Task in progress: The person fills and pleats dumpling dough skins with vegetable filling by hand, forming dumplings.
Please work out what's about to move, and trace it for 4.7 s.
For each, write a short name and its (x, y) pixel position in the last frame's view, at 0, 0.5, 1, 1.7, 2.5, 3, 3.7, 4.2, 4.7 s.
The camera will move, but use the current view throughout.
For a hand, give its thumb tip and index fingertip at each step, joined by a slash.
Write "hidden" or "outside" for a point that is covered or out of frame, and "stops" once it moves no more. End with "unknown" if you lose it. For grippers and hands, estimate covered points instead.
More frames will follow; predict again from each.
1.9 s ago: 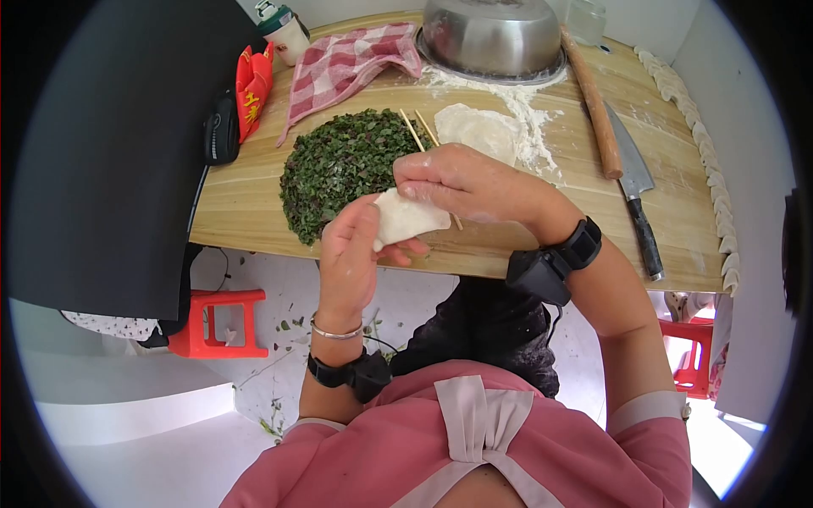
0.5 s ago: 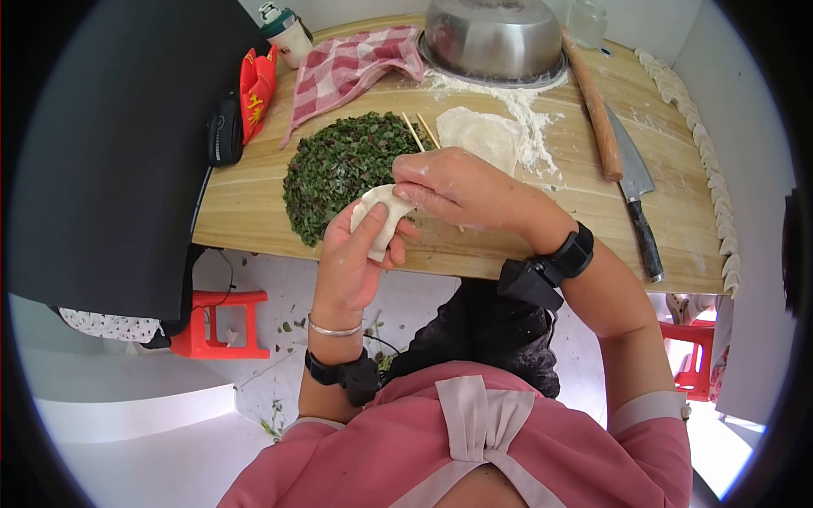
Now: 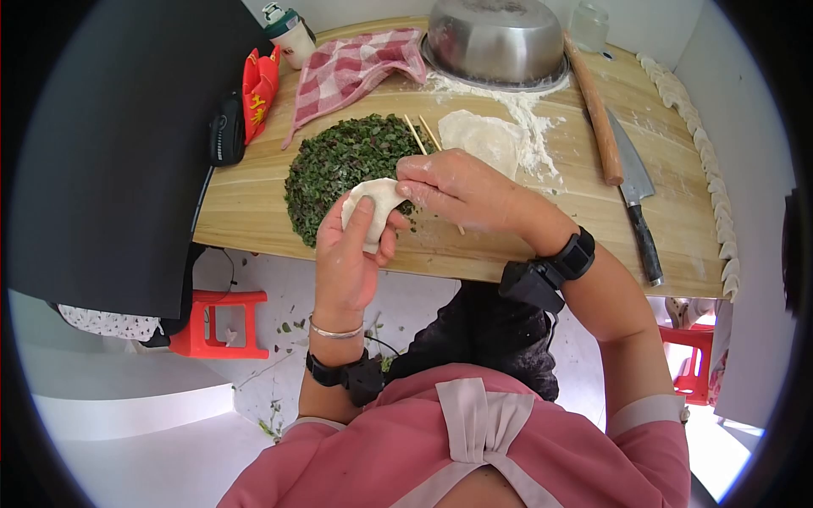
folded white dumpling: (373, 208) (386, 194) (398, 184) (422, 189) (676, 112) (678, 109) hidden hidden hidden
left hand: (366, 196)/(380, 190) (376, 209)/(367, 177) (374, 204)/(370, 189) (407, 215)/(405, 202) (416, 212)/(415, 208) (417, 212)/(414, 206) (420, 217)/(417, 215) (422, 215)/(420, 215) (425, 216)/(424, 215)
right hand: (399, 189)/(419, 191) (406, 197)/(404, 183) (410, 200)/(398, 184) (492, 182)/(484, 147) (683, 114)/(680, 107) (694, 110)/(696, 99) (592, 114)/(593, 107) (504, 140)/(501, 124) (505, 144)/(507, 128)

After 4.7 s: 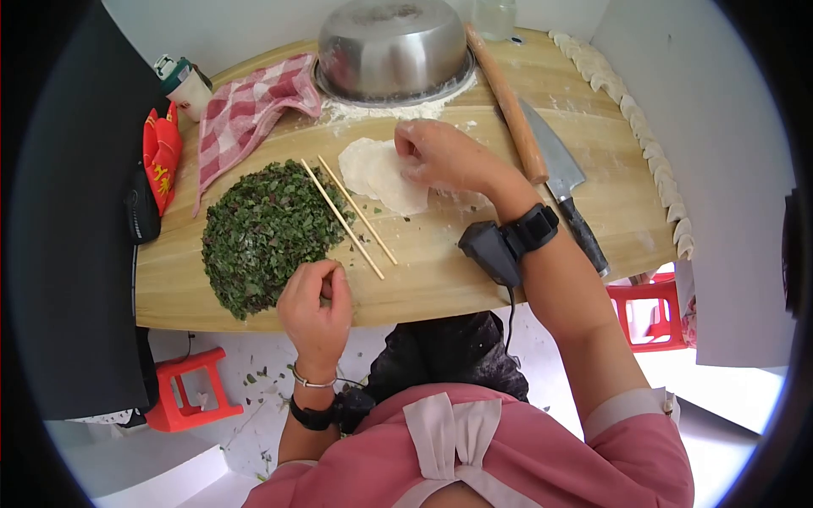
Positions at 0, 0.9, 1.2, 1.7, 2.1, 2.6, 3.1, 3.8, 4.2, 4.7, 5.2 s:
white dumpling dough skin: (393, 175) (385, 172) (374, 181) (370, 218) (339, 224) (336, 241) (266, 252) (264, 275) (279, 269) (260, 273) (250, 274)
pair of wooden chopsticks: (349, 216) (349, 216) (349, 216) (349, 216) (349, 216) (349, 216) (349, 216) (333, 226) (363, 162) (370, 158) (360, 173)
left hand: (337, 272)/(336, 271) (338, 217)/(366, 201) (328, 191)/(391, 189) (358, 220)/(367, 193) (325, 227)/(325, 203) (330, 257)/(314, 248) (253, 260)/(252, 228) (247, 284)/(248, 247) (256, 277)/(265, 247) (233, 285)/(241, 253) (223, 287)/(235, 252)
right hand: (410, 169)/(410, 150) (392, 148)/(398, 147) (382, 184)/(386, 176) (382, 163)/(394, 178) (350, 204)/(355, 206) (344, 214)/(343, 219) (373, 209)/(359, 204) (344, 262)/(340, 251) (368, 159)/(363, 164) (382, 130)/(368, 142) (364, 144)/(352, 165)

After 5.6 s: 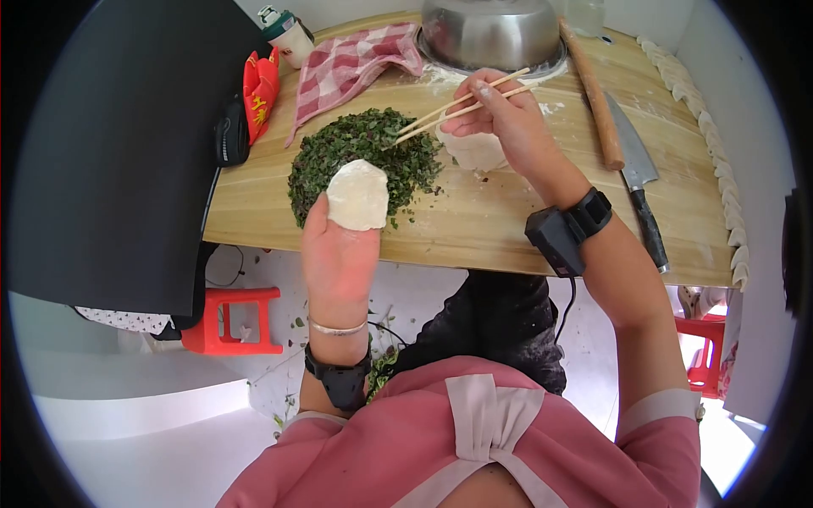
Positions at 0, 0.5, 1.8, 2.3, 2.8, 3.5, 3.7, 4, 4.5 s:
white dumpling dough skin: (357, 196) (383, 166) (358, 182) (377, 182) (378, 182) (354, 181) (368, 172) (385, 163) (401, 166)
pair of wooden chopsticks: (462, 107) (455, 113) (475, 99) (453, 118) (454, 117) (432, 199) (436, 204) stops
left hand: (321, 195)/(345, 168) (350, 160)/(377, 138) (324, 177)/(353, 153) (341, 174)/(371, 151) (341, 176)/(372, 152) (316, 180)/(349, 149) (324, 172)/(362, 140) (342, 167)/(386, 131) (405, 173)/(393, 146)
right hand: (476, 79)/(460, 94) (478, 76)/(456, 94) (493, 72)/(480, 80) (470, 86)/(456, 99) (474, 80)/(459, 94) (433, 203)/(418, 194) (423, 185)/(413, 170) (420, 203)/(421, 191) (430, 157)/(434, 149)

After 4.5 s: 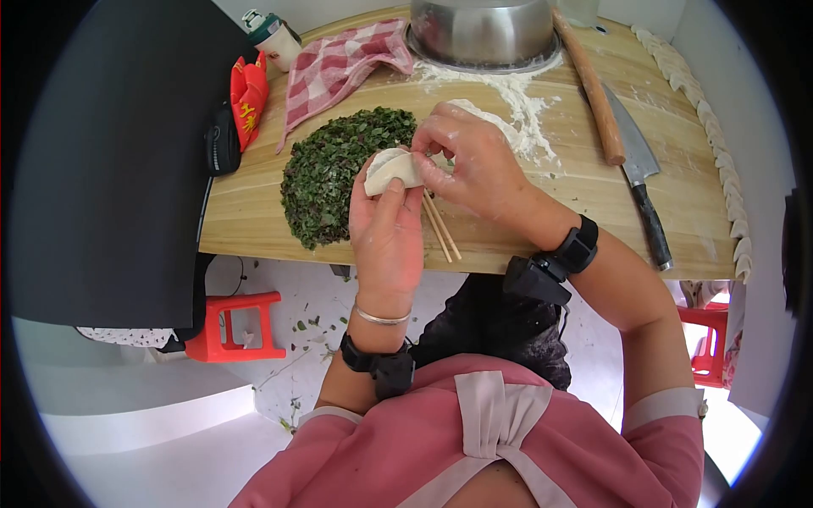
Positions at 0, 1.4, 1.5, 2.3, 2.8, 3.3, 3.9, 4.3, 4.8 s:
white dumpling dough skin: (394, 171) (382, 191) (377, 192) (372, 190) (378, 198) (382, 210) (385, 209) (390, 209) (391, 209)
left hand: (399, 180)/(385, 151) (372, 194)/(376, 171) (367, 196)/(372, 172) (366, 190)/(364, 172) (379, 195)/(377, 181) (381, 201)/(384, 191) (383, 202)/(378, 190) (369, 198)/(375, 185) (384, 202)/(387, 187)
right hand: (424, 162)/(428, 152) (432, 163)/(429, 156) (428, 195)/(431, 178) (404, 192)/(417, 183) (403, 201)/(422, 186) (407, 230)/(437, 207) (409, 214)/(433, 197) (409, 202)/(423, 189) (405, 204)/(421, 193)

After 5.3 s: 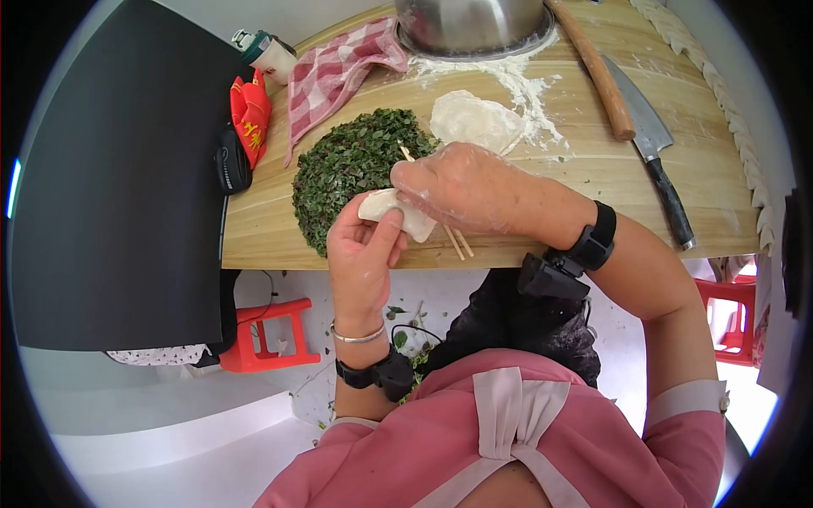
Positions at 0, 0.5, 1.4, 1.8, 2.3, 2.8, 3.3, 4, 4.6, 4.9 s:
white dumpling dough skin: (398, 212) (400, 209) (413, 195) (398, 189) (382, 209) (378, 208) (377, 214) (386, 217) (393, 220) (390, 209)
left hand: (396, 210)/(392, 194) (386, 204)/(389, 182) (434, 197)/(402, 155) (392, 186)/(401, 167) (365, 204)/(380, 185) (377, 212)/(380, 188) (381, 214)/(378, 192) (378, 211)/(378, 197) (374, 213)/(387, 199) (359, 210)/(374, 192)
right hand: (408, 199)/(419, 186) (412, 187)/(420, 180) (409, 175)/(425, 182) (415, 144)/(424, 158) (418, 224)/(445, 196) (406, 202)/(414, 195) (400, 223)/(410, 205) (410, 219)/(416, 200) (411, 226)/(418, 201) (401, 233)/(411, 188)

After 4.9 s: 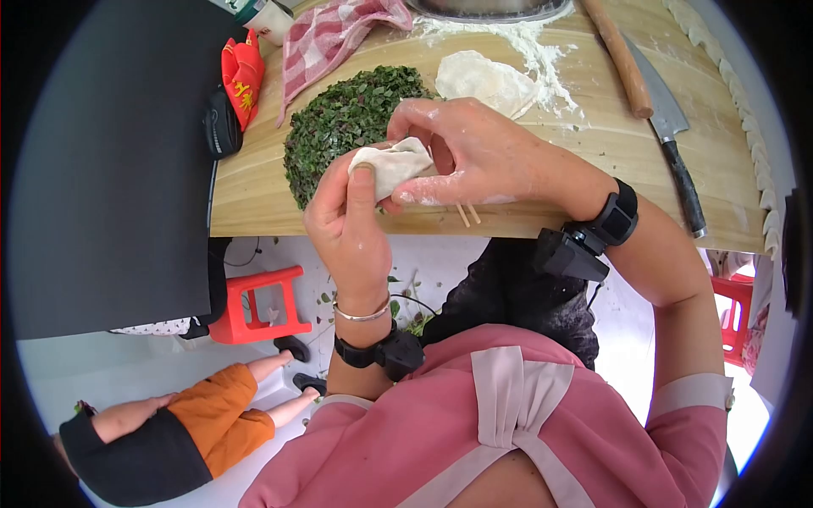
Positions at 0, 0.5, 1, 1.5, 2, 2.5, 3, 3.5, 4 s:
white dumpling dough skin: (391, 166) (402, 165) (412, 168) (409, 161) (417, 161) (412, 141) (422, 145) stops
left hand: (357, 166)/(374, 147) (370, 162)/(392, 139) (392, 165)/(390, 157) (388, 161)/(380, 129) (387, 159)/(389, 148) (379, 157)/(380, 139) (396, 155)/(386, 136) (393, 160)/(388, 150) (393, 156)/(396, 137)
right hand: (404, 192)/(416, 144) (411, 160)/(418, 141) (412, 151)/(420, 143) (413, 145)/(421, 142) (413, 160)/(419, 140) (398, 139)/(394, 122) (411, 140)/(418, 134) (416, 148)/(418, 135) (417, 153)/(421, 141)

